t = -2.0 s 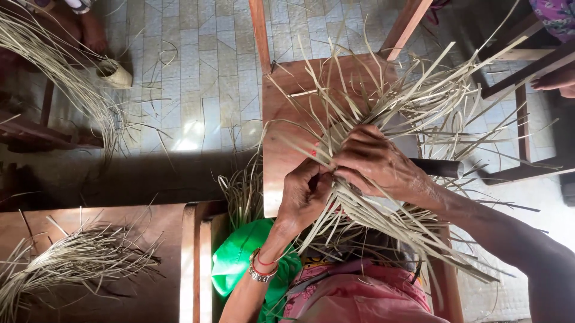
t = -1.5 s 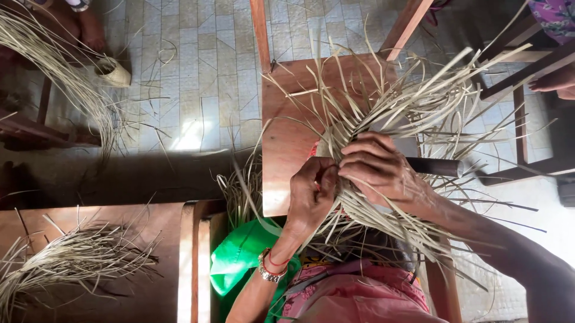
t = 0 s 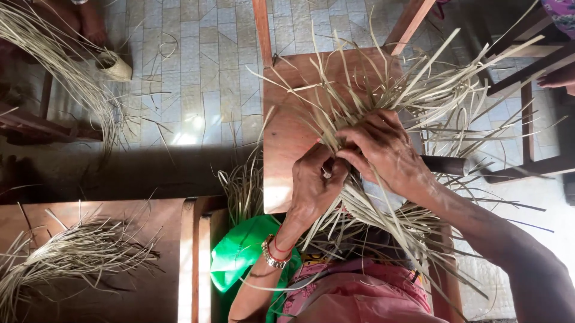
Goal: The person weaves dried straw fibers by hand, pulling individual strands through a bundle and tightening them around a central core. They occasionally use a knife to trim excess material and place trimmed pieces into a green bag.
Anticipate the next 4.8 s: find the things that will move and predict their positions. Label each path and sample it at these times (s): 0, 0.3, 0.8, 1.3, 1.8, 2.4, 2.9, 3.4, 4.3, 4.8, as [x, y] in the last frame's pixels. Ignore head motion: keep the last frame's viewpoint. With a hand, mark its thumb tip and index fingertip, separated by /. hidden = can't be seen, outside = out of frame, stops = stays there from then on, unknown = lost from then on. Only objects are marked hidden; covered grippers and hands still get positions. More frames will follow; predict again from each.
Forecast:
woven straw piece with loose strands: [343, 144] [345, 144] [340, 144] [340, 142] [336, 141] [341, 138] [345, 138] [354, 137] [355, 152] [353, 155]
dark round weight with wooden handle: [422, 163] [422, 163] [422, 163] [422, 163] [422, 163] [422, 163] [422, 163] [422, 163] [408, 157] [396, 153]
left hand: [338, 159]/[338, 168] [339, 156]/[340, 168] [338, 157]/[341, 162] [336, 161]/[341, 166] [338, 160]/[342, 163] [342, 153]/[341, 156] [345, 151]/[344, 160] [345, 155]/[347, 137] [347, 182]/[348, 184] [351, 176]/[351, 177]
right hand: [336, 151]/[347, 148] [359, 157]/[361, 153] [342, 151]/[347, 146] [346, 162]/[352, 156] [342, 152]/[349, 147] [343, 140]/[346, 137] [368, 159]/[363, 154] [383, 141]/[381, 141] [491, 142]/[463, 165] [370, 173]/[361, 161]

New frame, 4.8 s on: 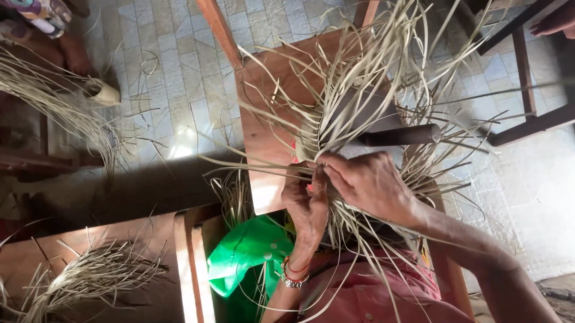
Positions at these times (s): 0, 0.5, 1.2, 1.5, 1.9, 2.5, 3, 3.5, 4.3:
woven straw piece with loose strands: [314, 148] [311, 148] [311, 143] [309, 151] [307, 152] [301, 149] stops
left hand: [319, 168]/[318, 170] [317, 167]/[317, 167] [321, 169]/[317, 165] [316, 180]/[312, 184] [306, 184]/[307, 193] [301, 185]/[309, 181] [303, 181]/[310, 180] [307, 177]/[310, 177] [308, 175]/[313, 178]
right hand: [330, 164]/[321, 153] [311, 179]/[312, 179] [331, 250]/[315, 249] [348, 190]/[340, 182] [327, 187]/[311, 178] [317, 182]/[307, 186] [304, 182]/[303, 177] [295, 172]/[305, 175] [301, 155]/[308, 160]

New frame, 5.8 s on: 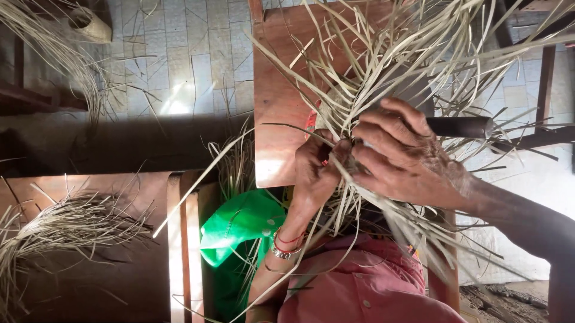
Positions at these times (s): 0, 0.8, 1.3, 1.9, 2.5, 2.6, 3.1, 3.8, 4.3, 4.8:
left hand: [344, 142]/[334, 165] [339, 144]/[343, 137] [344, 146]/[341, 138] [344, 146]/[340, 145] [347, 138]/[342, 138] [352, 138]/[347, 136] [345, 131]/[340, 122] [346, 147]/[338, 150] [333, 155]/[335, 164] [329, 149]/[329, 153]
right hand: [340, 174]/[351, 149] [346, 147]/[350, 145] [331, 174]/[346, 164] [338, 174]/[343, 173] [334, 216]/[339, 208] [334, 218]/[334, 202] [316, 242]/[316, 225] [384, 152]/[388, 131] [350, 153]/[335, 143] [345, 141]/[342, 156]

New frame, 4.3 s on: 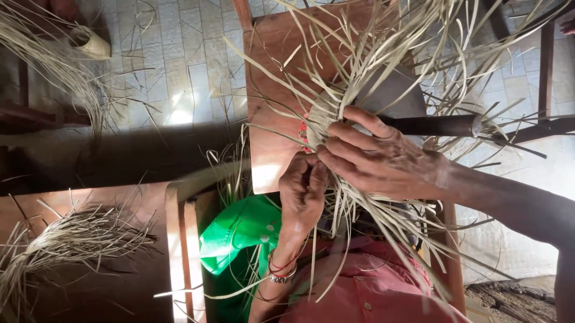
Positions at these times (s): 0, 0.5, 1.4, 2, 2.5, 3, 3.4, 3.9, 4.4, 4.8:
left hand: [321, 163]/[324, 172] [318, 157]/[319, 160] [325, 160]/[332, 166] [325, 158]/[324, 160] [326, 148]/[327, 156] [331, 147]/[330, 146] [331, 144]/[321, 158] [328, 146]/[322, 160] [328, 140]/[326, 146] [330, 137]/[330, 151]
right hand: [339, 159]/[323, 151] [331, 149]/[330, 163] [314, 154]/[319, 143] [332, 136]/[325, 145] [337, 138]/[332, 142] [329, 130]/[336, 126] [363, 128]/[354, 127] [343, 111]/[348, 108] [346, 144]/[349, 139] [407, 128]/[401, 123]

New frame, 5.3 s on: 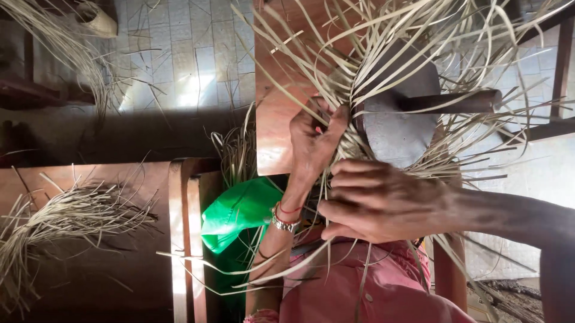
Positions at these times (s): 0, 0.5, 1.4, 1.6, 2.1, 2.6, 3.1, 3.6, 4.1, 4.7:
woven straw piece with loose strands: [341, 92] [345, 112] [341, 136] [338, 130] [337, 128] [337, 126] [335, 130] [323, 155] [323, 155] [326, 149]
small knife: hidden hidden [313, 263] [310, 257] [320, 243] [295, 255] [286, 244] [302, 242] [303, 278] outside
thin straw offcuts: hidden hidden hidden hidden hidden [244, 282] [237, 292] [226, 306] [224, 290] outside
left hand: [341, 108]/[331, 124] [331, 125]/[327, 124] [306, 220]/[310, 220] [287, 223]/[295, 225] [276, 226]/[287, 230] [278, 227]/[284, 234] [276, 232]/[274, 239] [211, 215]/[222, 206] [200, 196]/[195, 187] [272, 288]/[273, 285]
right hand: [326, 236]/[335, 212] [377, 227]/[381, 223] [332, 259]/[323, 247] [335, 255]/[326, 245] [343, 256]/[329, 236] [327, 251]/[301, 242] [319, 241]/[289, 230] [324, 254]/[304, 231] [334, 290]/[314, 273] [281, 248]/[273, 265]

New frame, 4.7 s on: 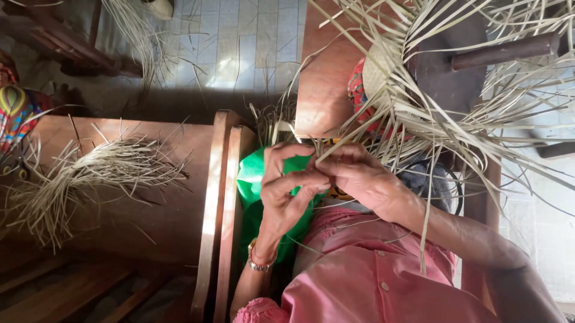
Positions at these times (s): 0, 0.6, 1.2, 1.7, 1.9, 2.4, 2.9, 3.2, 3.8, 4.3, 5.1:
woven straw piece with loose strands: [385, 76] [388, 69] [387, 70] [385, 72] [387, 70] [386, 72] [387, 72] [388, 72] [388, 72] [392, 65] [387, 61]
thin straw offcuts: [277, 202] [280, 217] [280, 217] [280, 217] [280, 217] [280, 217] [280, 217] [280, 217] [280, 217] hidden hidden
left hand: [326, 183]/[327, 180] [339, 202]/[336, 200] [372, 238]/[376, 242] [323, 168]/[319, 167] [331, 166]/[324, 165] [334, 161]/[333, 159] [345, 153]/[346, 156] [349, 143]/[349, 153] [346, 130]/[355, 125] [369, 94]/[383, 88] [383, 79]/[394, 75]
right hand: [332, 160]/[323, 176] [313, 127]/[313, 140] [318, 114]/[316, 120] [329, 177]/[321, 164] [332, 172]/[331, 171] [338, 152]/[337, 152] [363, 166]/[359, 167] [415, 184]/[408, 187] unknown

